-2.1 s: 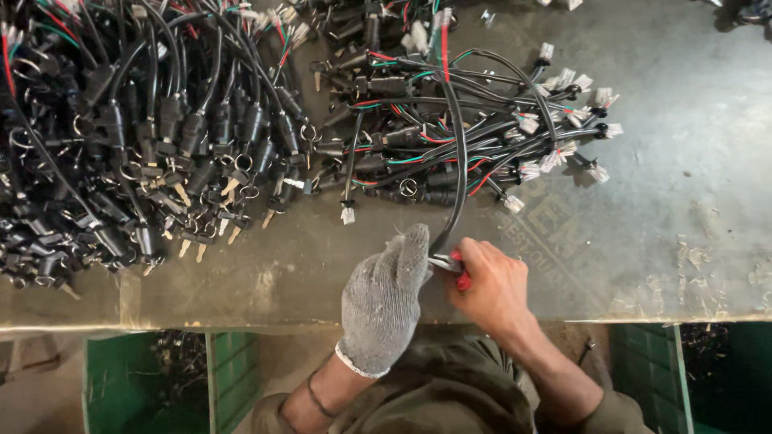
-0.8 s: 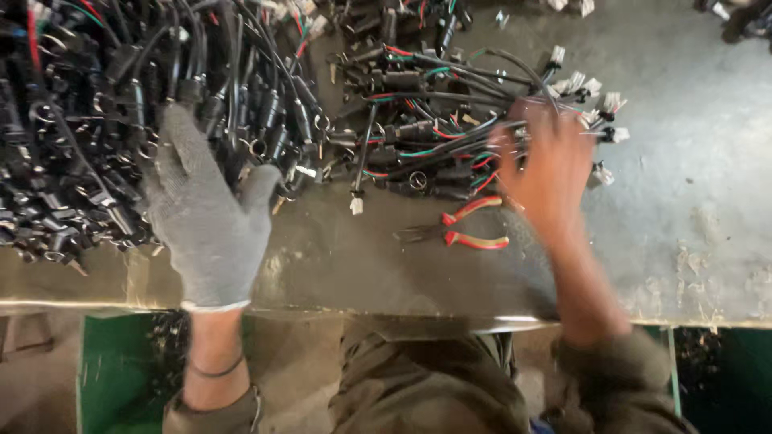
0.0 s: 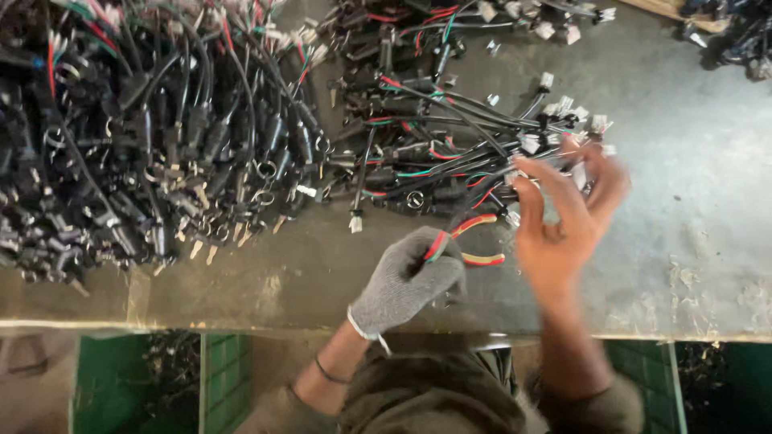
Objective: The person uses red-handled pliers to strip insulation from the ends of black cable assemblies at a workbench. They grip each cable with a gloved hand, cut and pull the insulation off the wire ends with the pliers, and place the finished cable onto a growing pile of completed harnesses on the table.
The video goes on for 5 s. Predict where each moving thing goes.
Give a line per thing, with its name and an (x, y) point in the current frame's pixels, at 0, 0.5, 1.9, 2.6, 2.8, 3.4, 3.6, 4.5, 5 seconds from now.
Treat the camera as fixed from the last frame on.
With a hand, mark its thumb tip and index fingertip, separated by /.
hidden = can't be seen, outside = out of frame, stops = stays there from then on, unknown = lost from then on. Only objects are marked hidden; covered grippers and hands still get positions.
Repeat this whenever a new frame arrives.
red-handled pliers: (464, 241) (464, 241) (464, 241) (464, 241) (464, 241) (464, 241) (464, 241) (466, 244) (467, 281)
black ignition switch cable: (468, 211) (417, 275) (400, 224) (390, 232) (414, 226) (410, 240) (407, 255) (418, 208) (465, 239)
left hand: (465, 271)/(463, 261) (444, 311)/(452, 280) (399, 269)/(412, 256) (438, 285)/(427, 256) (424, 276)/(414, 231) (447, 295)/(455, 250) (440, 309)/(450, 275) (428, 283)/(432, 268) (419, 282)/(435, 262)
right hand: (512, 184)/(518, 174) (435, 305)/(418, 280) (435, 270)/(424, 237) (447, 285)/(441, 258) (448, 277)/(437, 248) (446, 282)/(435, 274) (445, 299)/(431, 294) (455, 265)/(475, 241) (436, 278)/(461, 265)

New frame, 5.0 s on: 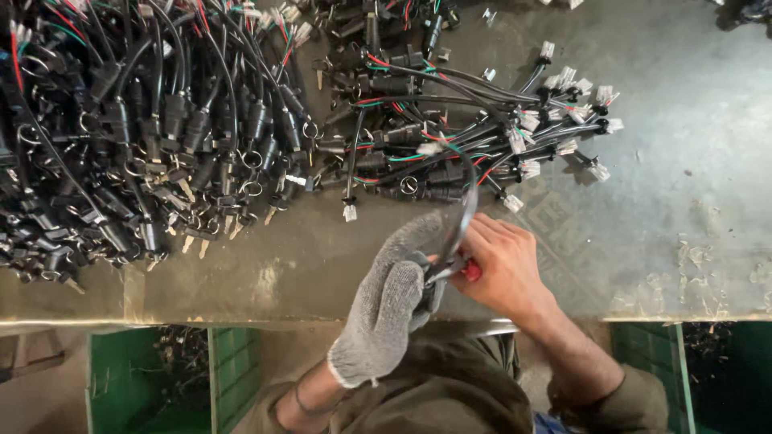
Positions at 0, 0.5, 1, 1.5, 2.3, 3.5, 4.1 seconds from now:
red-handled pliers: (463, 268) (456, 261) (457, 264) (455, 283) (447, 235) (456, 225) (456, 225)
black ignition switch cable: (462, 223) (442, 205) (449, 204) (469, 220) (271, 149) (125, 61) (125, 61)
black ignition switch cable: hidden hidden hidden hidden hidden (469, 191) (459, 272)
left hand: (413, 270)/(431, 249) (439, 288)/(415, 226) (416, 279)/(411, 231) (435, 318)/(426, 250) (288, 200)/(219, 125) (447, 263)/(449, 264) (437, 302)/(442, 261)
right hand: (434, 264)/(459, 249) (452, 272)/(453, 247) (449, 264)/(461, 254) (432, 281)/(436, 256) (429, 259)/(449, 213) (536, 145)/(562, 129) (454, 308)/(438, 288)

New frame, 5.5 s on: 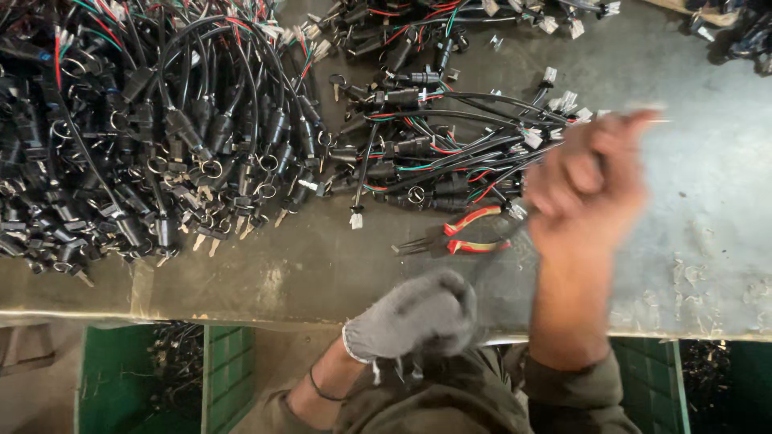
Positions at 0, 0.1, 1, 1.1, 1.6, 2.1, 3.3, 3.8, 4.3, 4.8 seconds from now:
red-handled pliers: (457, 236) (457, 236) (457, 236) (457, 236) (457, 236) (457, 236) (459, 238) (464, 261) (457, 267) (460, 273)
black ignition switch cable: (495, 257) (463, 218) (352, 270) (358, 263) (368, 246) (367, 235) (399, 172) (484, 229) (456, 186) (466, 185)
left hand: (465, 322)/(477, 305) (406, 256)/(437, 266) (426, 286)/(401, 244) (423, 281)/(400, 248) (435, 269)/(419, 256) (429, 265)/(423, 245) (408, 254)/(416, 232) (426, 277)/(444, 247) (438, 296)/(418, 236) (444, 301)/(423, 242)
right hand: (627, 112)/(599, 138) (538, 129)/(518, 136) (446, 280)/(435, 247) (446, 283)/(438, 252) (441, 275)/(436, 250) (445, 268)/(435, 263) (449, 261)/(463, 224) (462, 270)/(457, 243) (446, 278)/(456, 257) (447, 283)/(461, 260)

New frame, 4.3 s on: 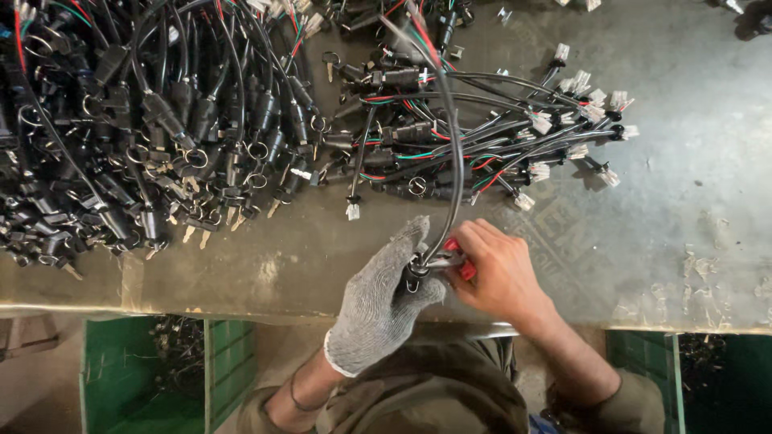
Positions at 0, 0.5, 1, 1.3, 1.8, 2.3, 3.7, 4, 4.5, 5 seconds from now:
red-handled pliers: (458, 259) (462, 266) (468, 271) (458, 272) (432, 254) (436, 234) stops
black ignition switch cable: (458, 175) (469, 172) (487, 169) (485, 175) (387, 181) outside stops
black ignition switch cable: hidden hidden hidden hidden hidden (451, 76) (412, 233) (489, 259) (484, 262) (377, 242)
left hand: (438, 291)/(417, 230) (444, 296)/(423, 235) (425, 285)/(427, 236) (435, 290)/(420, 231) (397, 268)/(378, 239) (376, 189)/(362, 138) (417, 260)/(434, 238) (456, 282)/(461, 251) (456, 281)/(456, 260) (418, 246)/(413, 224)
right hand: (447, 269)/(457, 247) (447, 275)/(463, 251) (459, 276)/(472, 260) (446, 279)/(451, 251) (425, 259)/(434, 236) (460, 99)/(469, 81) (429, 264)/(425, 250) (524, 264)/(470, 247) (723, 177)/(665, 217) (458, 244)/(449, 221)

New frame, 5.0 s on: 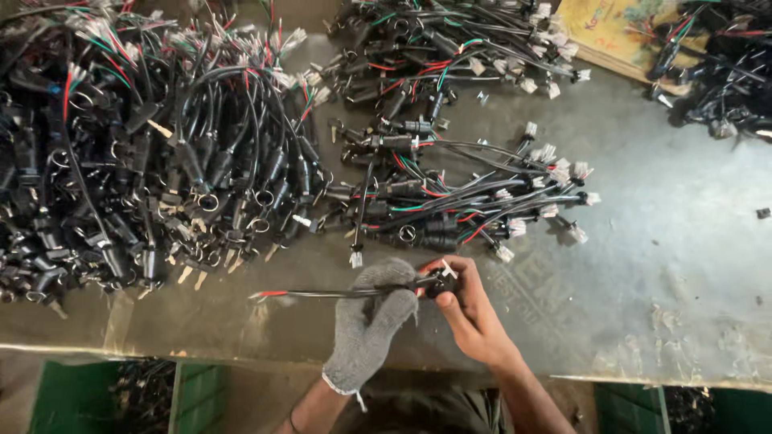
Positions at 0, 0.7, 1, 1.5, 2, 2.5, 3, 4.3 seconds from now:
red-handled pliers: (422, 282) (422, 282) (422, 282) (422, 282) (418, 286) (475, 291) (450, 300) (454, 319)
black ignition switch cable: (368, 291) (365, 276) (361, 278) (351, 302) (364, 225) (445, 253) (464, 267) (462, 301)
left hand: (407, 295)/(403, 274) (430, 312)/(428, 281) (436, 330)/(452, 297) (432, 329)/(438, 325) (369, 272)/(388, 257) (409, 296)/(437, 292) (433, 340)/(434, 276) (429, 356)/(433, 300)
right hand: (444, 295)/(436, 273) (441, 311)/(423, 288) (437, 316)/(422, 299) (442, 337)/(413, 311) (408, 315)/(424, 266) (444, 300)/(441, 287) (428, 298)/(447, 289) (442, 323)/(440, 288)

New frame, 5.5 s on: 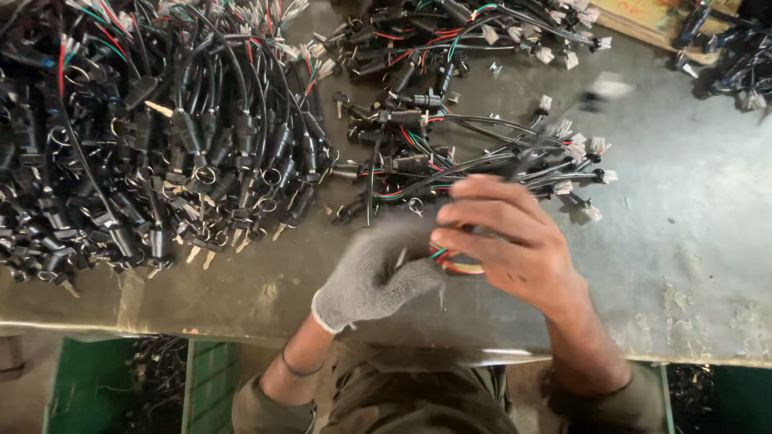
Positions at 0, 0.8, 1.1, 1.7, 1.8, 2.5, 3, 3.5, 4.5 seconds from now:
black ignition switch cable: (489, 199) (454, 264) (401, 264) (510, 335) (532, 329) (351, 285) (351, 254) (388, 201) (357, 252)
left hand: (434, 275)/(438, 224) (466, 321)/(467, 276) (389, 275)/(387, 249) (490, 346)/(505, 338) (495, 363)/(507, 356) (422, 275)/(415, 253) (443, 293)/(433, 271) (438, 281)/(420, 237) (442, 323)/(446, 309)
right hand: (479, 233)/(454, 228) (437, 292)/(424, 275) (443, 306)/(441, 292) (592, 281)/(537, 308) (669, 262)/(601, 316) (443, 288)/(438, 262) (470, 296)/(452, 265) (449, 293)/(444, 268) (448, 322)/(418, 287)

